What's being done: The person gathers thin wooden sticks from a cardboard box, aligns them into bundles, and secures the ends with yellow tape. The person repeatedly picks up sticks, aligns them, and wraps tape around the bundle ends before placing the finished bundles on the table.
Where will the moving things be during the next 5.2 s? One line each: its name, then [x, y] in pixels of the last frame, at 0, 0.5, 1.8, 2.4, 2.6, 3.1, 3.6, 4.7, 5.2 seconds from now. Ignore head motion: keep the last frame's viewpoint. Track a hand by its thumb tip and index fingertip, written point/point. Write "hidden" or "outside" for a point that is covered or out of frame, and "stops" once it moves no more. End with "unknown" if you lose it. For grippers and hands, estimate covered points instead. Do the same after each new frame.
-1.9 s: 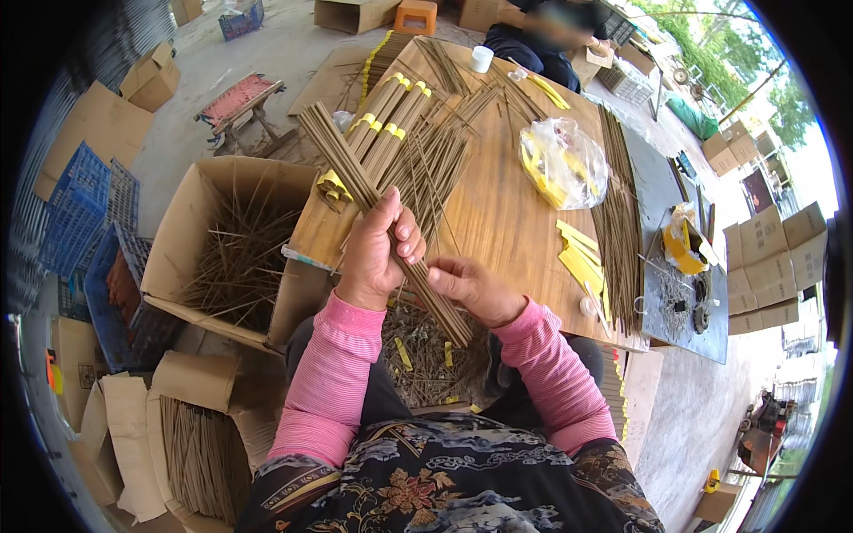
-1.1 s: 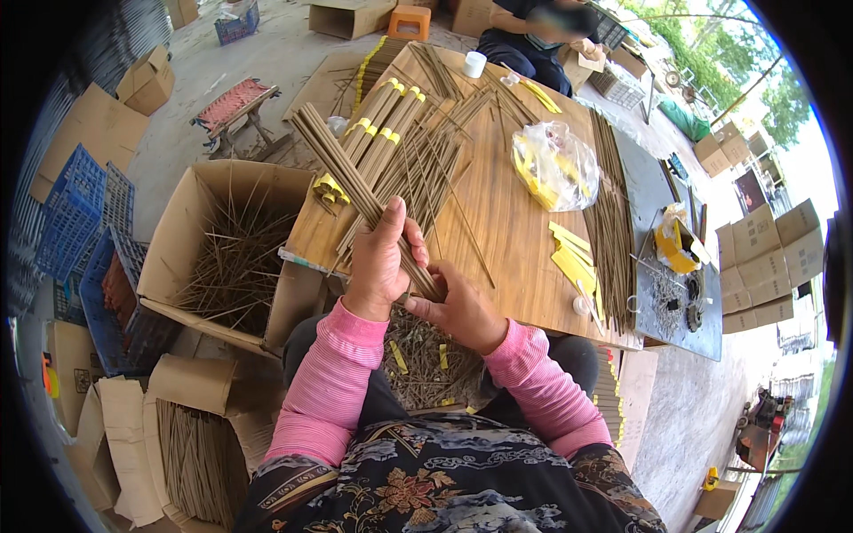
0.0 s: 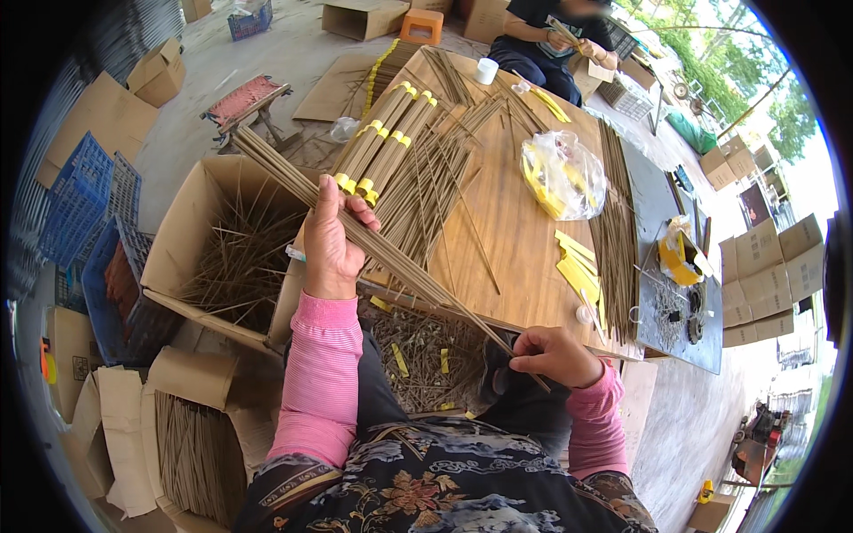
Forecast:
bundle of thin wooden sticks: [349, 224] [364, 218] [388, 239] [547, 230] [539, 229] [536, 215] [584, 229] [588, 229] [562, 223]
single thin wooden stick: [482, 326] [489, 249] [483, 234] stops
left hand: [324, 177]/[344, 200] [360, 179]/[367, 208] [379, 177]/[386, 205] [601, 256]/[572, 256] [590, 250]/[564, 252] [582, 233]/[559, 238] [588, 237]/[566, 246] [589, 243]/[572, 247] [592, 234]/[568, 242]
right hand: [513, 361]/[519, 357] [485, 270]/[493, 270] [426, 330]/[438, 325] [500, 258]/[508, 248] [497, 262]/[503, 248] [506, 267]/[510, 240] [643, 224]/[646, 188] [647, 205]/[652, 200] [592, 323]/[604, 305]

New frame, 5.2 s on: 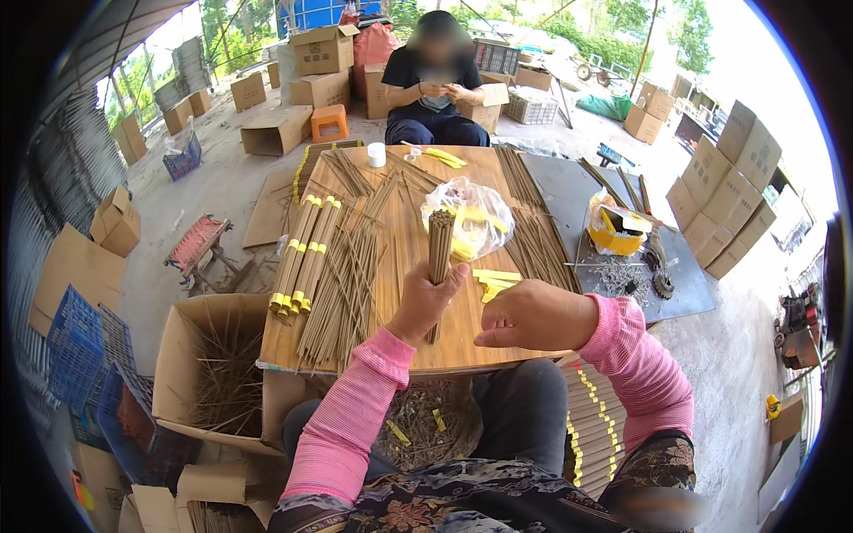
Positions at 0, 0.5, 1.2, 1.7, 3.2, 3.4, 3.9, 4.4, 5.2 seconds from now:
bundle of thin wooden sticks: [439, 269] [390, 270] [458, 341] [502, 349] [482, 391] [485, 385] [430, 371] [398, 342] [393, 335]
left hand: [466, 266]/[453, 281] [410, 238]/[408, 265] [477, 377]/[467, 379] [469, 401]/[458, 388] [463, 442]/[457, 439] [458, 436]/[456, 433] [421, 396]/[429, 409] [392, 359]/[404, 374] [387, 354]/[402, 354]
right hand: [482, 341]/[498, 320] [419, 362]/[428, 365] [478, 365]/[457, 301] [498, 328]/[493, 333] [481, 361]/[475, 369] [478, 358]/[473, 364] [500, 262]/[498, 256] [496, 276]/[495, 265] [460, 343]/[455, 334]

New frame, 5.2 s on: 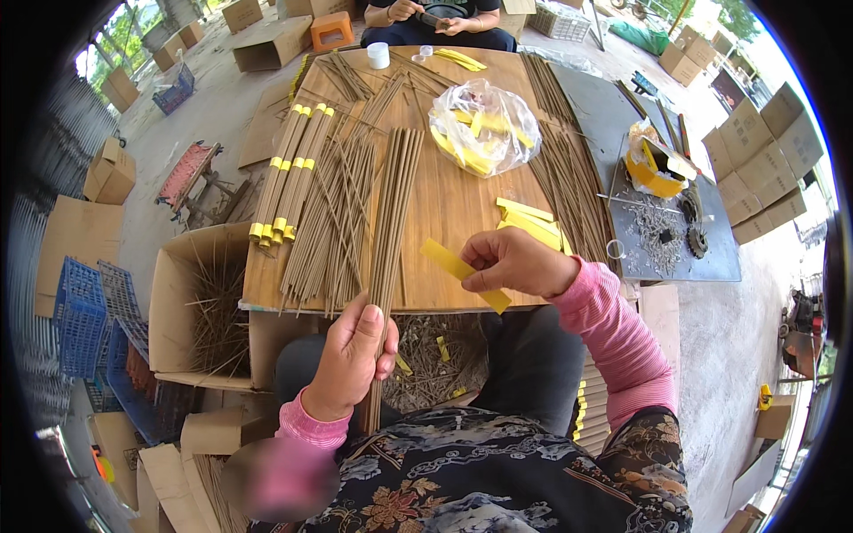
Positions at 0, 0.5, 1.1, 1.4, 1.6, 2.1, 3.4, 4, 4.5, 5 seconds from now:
bundle of thin wooden sticks: [382, 280] [397, 317] [403, 336] [423, 370] [422, 370] [425, 368] [426, 368] [452, 373] [471, 401] [482, 406]
yellow paper tape strip: [465, 274] [438, 358] [456, 390] [438, 415] [437, 414] [424, 402] [435, 402] [416, 387] [439, 420] [432, 419]
left hand: [373, 307]/[395, 302] [382, 354]/[412, 348] [392, 375]/[410, 368] [408, 401]/[423, 376] [409, 402]/[424, 369] [406, 400]/[423, 363] [403, 392]/[424, 365] [433, 413]/[434, 372] [445, 430]/[423, 354] [445, 428]/[467, 393]
right hand: [469, 287]/[464, 274] [434, 363]/[433, 355] [445, 386]/[440, 378] [425, 408]/[429, 411] [419, 407]/[428, 412] [419, 403]/[427, 406] [426, 408]/[431, 394] [442, 417]/[430, 403] [459, 438]/[441, 424] [458, 452]/[450, 431]

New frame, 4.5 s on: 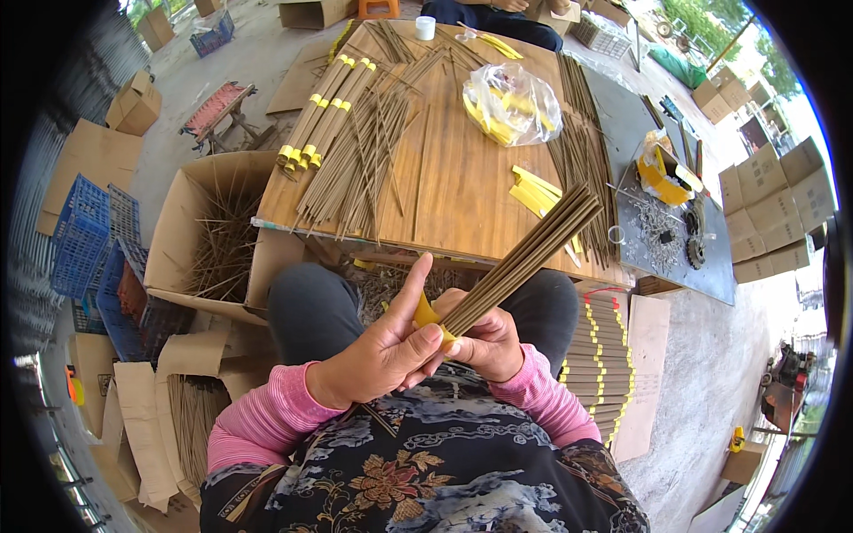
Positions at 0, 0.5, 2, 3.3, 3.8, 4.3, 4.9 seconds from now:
bundle of thin wooden sticks: [469, 310] [478, 320] [475, 286] [459, 263] [460, 269] [461, 253] [451, 199]
yellow paper tape strip: [435, 326] [427, 328] [437, 315] [434, 285] [430, 298] [437, 279] [445, 229]
flat glue spatula: [569, 249] [569, 249] [569, 249] [569, 249] [569, 249] [569, 249] [555, 233]
left hand: [441, 331]/[428, 265] [441, 333]/[463, 316] [430, 315]/[444, 275] [427, 305]/[439, 257] [436, 318]/[447, 276] [439, 278]/[446, 289] [428, 212]/[458, 226]
right hand: [452, 349]/[436, 331] [448, 365]/[444, 341] [453, 293]/[445, 292] [436, 299]/[432, 275] [442, 311]/[441, 280] [455, 297]/[472, 258] [560, 248]/[567, 253]

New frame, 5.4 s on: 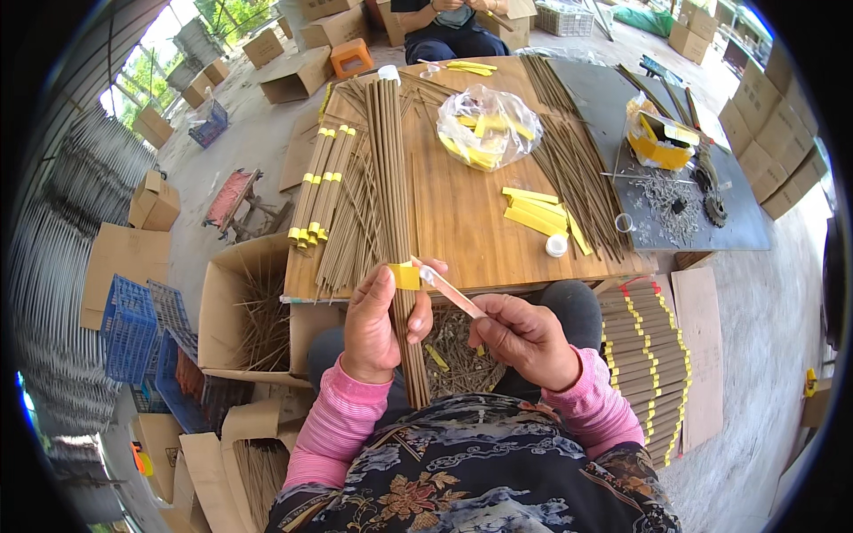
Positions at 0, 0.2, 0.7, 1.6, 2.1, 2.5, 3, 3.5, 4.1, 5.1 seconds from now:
bundle of thin wooden sticks: [397, 243] [397, 254] [390, 263] [389, 259] [394, 261] [392, 258] [438, 247] [433, 253] [438, 290] [428, 282]
yellow paper tape strip: [404, 276] [398, 284] [388, 292] [391, 293] [394, 295] [397, 287] [439, 285] [436, 293] [431, 335] [425, 322]
flat glue spatula: [450, 290] [429, 301] [411, 315] [445, 309] [415, 316] [530, 242] [558, 245] [565, 247] stops
left hand: [378, 269]/[421, 267] [376, 279]/[419, 272] [371, 292]/[409, 277] [369, 287]/[413, 284] [377, 291]/[415, 281] [378, 283]/[415, 281] [427, 277]/[450, 283] [427, 291]/[446, 292] [417, 344]/[446, 321] [402, 311]/[458, 302]
right hand: [484, 327]/[468, 308] [460, 338]/[447, 303] [451, 347]/[435, 315] [477, 340]/[459, 317] [451, 347]/[436, 317] [550, 279]/[544, 259] [565, 256]/[566, 248] [553, 252]/[563, 235] [436, 352]/[418, 315] [444, 328]/[428, 298]

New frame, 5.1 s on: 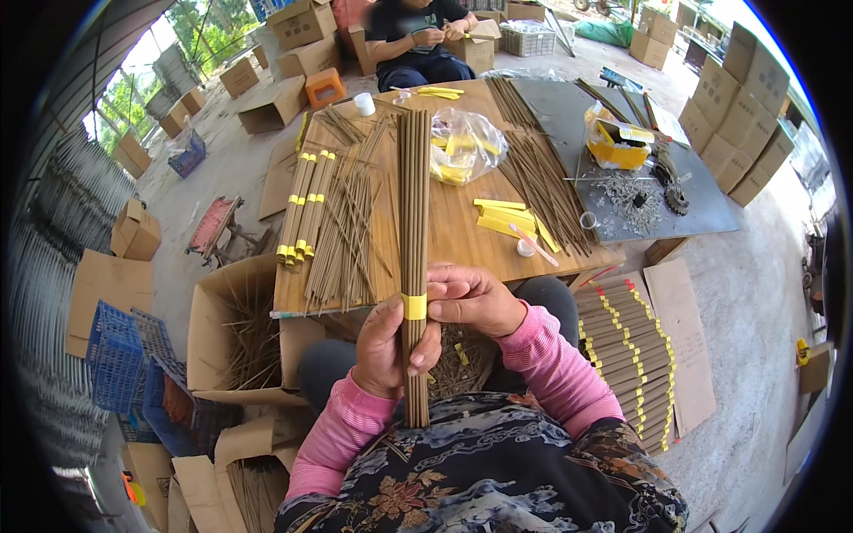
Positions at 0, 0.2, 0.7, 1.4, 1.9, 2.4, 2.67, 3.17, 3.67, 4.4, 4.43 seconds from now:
bundle of thin wooden sticks: [414, 270] [420, 271] [417, 275] [400, 266] [363, 265] [359, 298] [351, 310] [357, 289] [384, 310] [393, 304] [395, 304]
yellow paper tape strip: [414, 306] [419, 307] [417, 304] [402, 288] [379, 286] hidden hidden hidden hidden hidden hidden
left hand: [394, 296]/[442, 286] [400, 298]/[440, 287] [392, 293]/[440, 281] [380, 279]/[425, 267] [372, 288]/[373, 250] [373, 283]/[364, 250] [327, 267]/[334, 246] [314, 218]/[324, 214] [345, 228]/[353, 219] [417, 274]/[403, 258] [418, 274]/[407, 260]
right hand: [432, 310]/[415, 286] [430, 309]/[407, 290] [428, 301]/[408, 276] [436, 289]/[409, 254] [406, 336]/[388, 308] [386, 347]/[380, 312] [379, 351]/[383, 338] [389, 337]/[396, 328] [383, 339]/[381, 301] [388, 325]/[381, 296] [388, 327]/[381, 299]

